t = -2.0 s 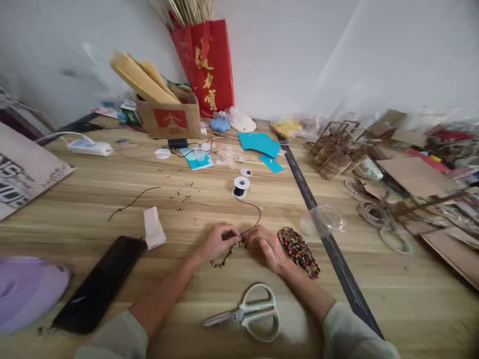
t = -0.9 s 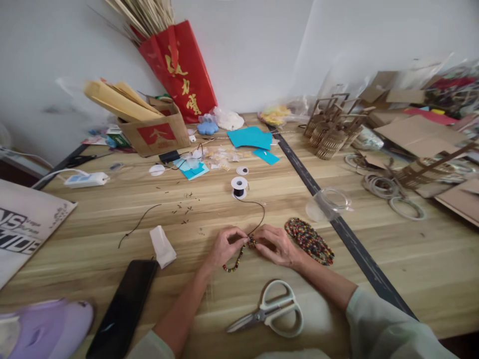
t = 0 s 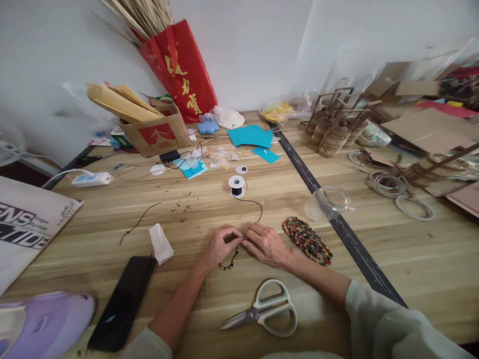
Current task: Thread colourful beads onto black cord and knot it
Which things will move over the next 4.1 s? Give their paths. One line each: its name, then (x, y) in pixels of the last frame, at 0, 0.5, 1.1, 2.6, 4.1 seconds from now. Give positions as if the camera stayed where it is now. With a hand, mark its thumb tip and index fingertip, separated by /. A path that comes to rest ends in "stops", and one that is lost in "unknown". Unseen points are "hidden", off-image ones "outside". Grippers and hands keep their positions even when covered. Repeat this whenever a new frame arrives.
black cord strung with colourful beads: (233, 261) (232, 263) (233, 263) (234, 248) (232, 251)
left hand: (243, 238)/(242, 243) (242, 239)/(241, 242) (243, 241)/(243, 244) (237, 254)/(237, 229) (230, 237)/(238, 232)
right hand: (243, 242)/(247, 244) (243, 239)/(245, 244) (245, 239)/(248, 244) (245, 258)/(239, 256) (249, 254)/(245, 256)

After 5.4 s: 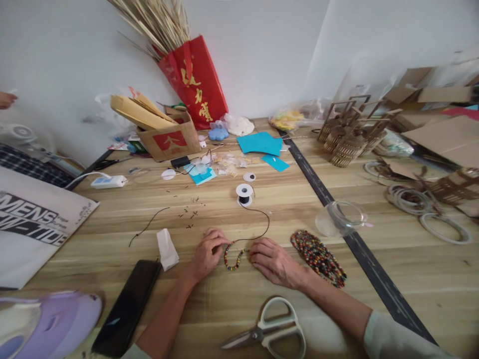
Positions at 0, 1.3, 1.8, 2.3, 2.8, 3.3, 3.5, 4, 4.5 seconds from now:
left hand: (221, 245)/(233, 246) (220, 245)/(228, 253) (223, 249)/(229, 254) (227, 255)/(229, 254) (226, 255)/(229, 257) (227, 260)/(228, 263) (226, 260)/(228, 263) (226, 263)/(229, 266) (227, 268)/(228, 268)

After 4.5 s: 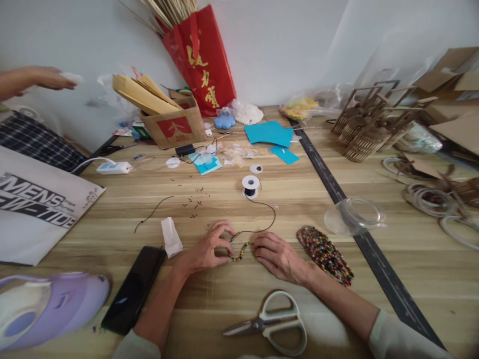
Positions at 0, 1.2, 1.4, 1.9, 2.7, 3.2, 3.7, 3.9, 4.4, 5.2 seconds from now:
black cord strung with colourful beads: (237, 258) (238, 256) (237, 256) (236, 254) (237, 253) (236, 252) (236, 252) (236, 251) (237, 249) (240, 247)
left hand: (231, 260)/(231, 259) (235, 259)/(235, 259) (238, 259)/(238, 258) (237, 255)/(240, 256) (241, 251)/(242, 252) (241, 250)/(244, 249) (240, 250)/(244, 248) stops
right hand: (258, 259)/(254, 260) (258, 259)/(254, 259) (258, 259)/(254, 259) (258, 259)/(254, 259) (258, 259)/(255, 260) (258, 258)/(256, 261) (259, 259)/(255, 260) (258, 258)/(256, 261) (258, 259)/(255, 260) (265, 243)/(261, 245)

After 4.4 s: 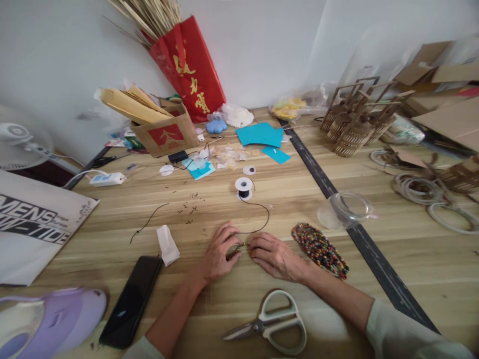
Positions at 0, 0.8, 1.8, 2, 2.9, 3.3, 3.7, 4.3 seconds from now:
black cord strung with colourful beads: (234, 252) (236, 250) (237, 252) (237, 251) (243, 247) (243, 249) (245, 252) (241, 256)
left hand: (238, 252)/(243, 248) (237, 251)/(243, 248) (239, 251)/(247, 249) (240, 252)/(248, 249) (239, 245)/(247, 236) (248, 252)/(253, 238) (253, 252)/(248, 253) (247, 243)/(245, 245)
right hand: (254, 260)/(251, 262) (259, 244)/(256, 246) (260, 241)/(258, 244) (260, 241)/(258, 244) (259, 248)/(254, 249) (256, 255)/(249, 254) (253, 252)/(249, 252) (260, 239)/(256, 242)

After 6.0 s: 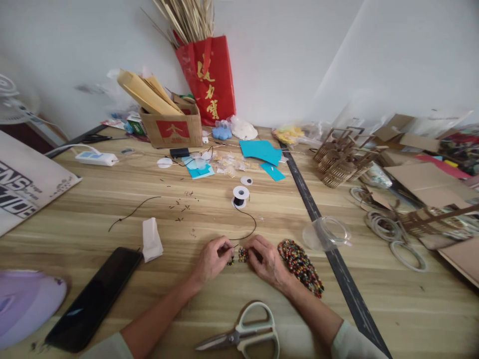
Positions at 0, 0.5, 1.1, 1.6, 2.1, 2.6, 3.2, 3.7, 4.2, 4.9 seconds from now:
right hand: (251, 251)/(243, 251) (253, 251)/(247, 253) (256, 246)/(251, 255) (261, 244)/(252, 258) (261, 246)/(249, 256) (243, 264)/(241, 262) (246, 260)/(242, 262) (249, 258)/(243, 261) (250, 256)/(247, 258) (245, 259)/(244, 262)

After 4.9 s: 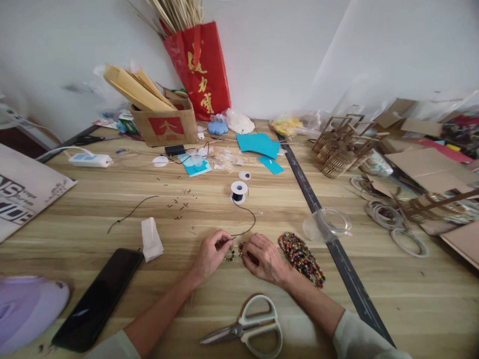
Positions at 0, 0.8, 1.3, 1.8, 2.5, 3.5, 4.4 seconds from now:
black cord strung with colourful beads: (231, 256) (230, 257) (216, 235) stops
left hand: (231, 242)/(232, 244) (234, 246)/(237, 249) (238, 249)/(240, 252) (239, 250)/(241, 254) stops

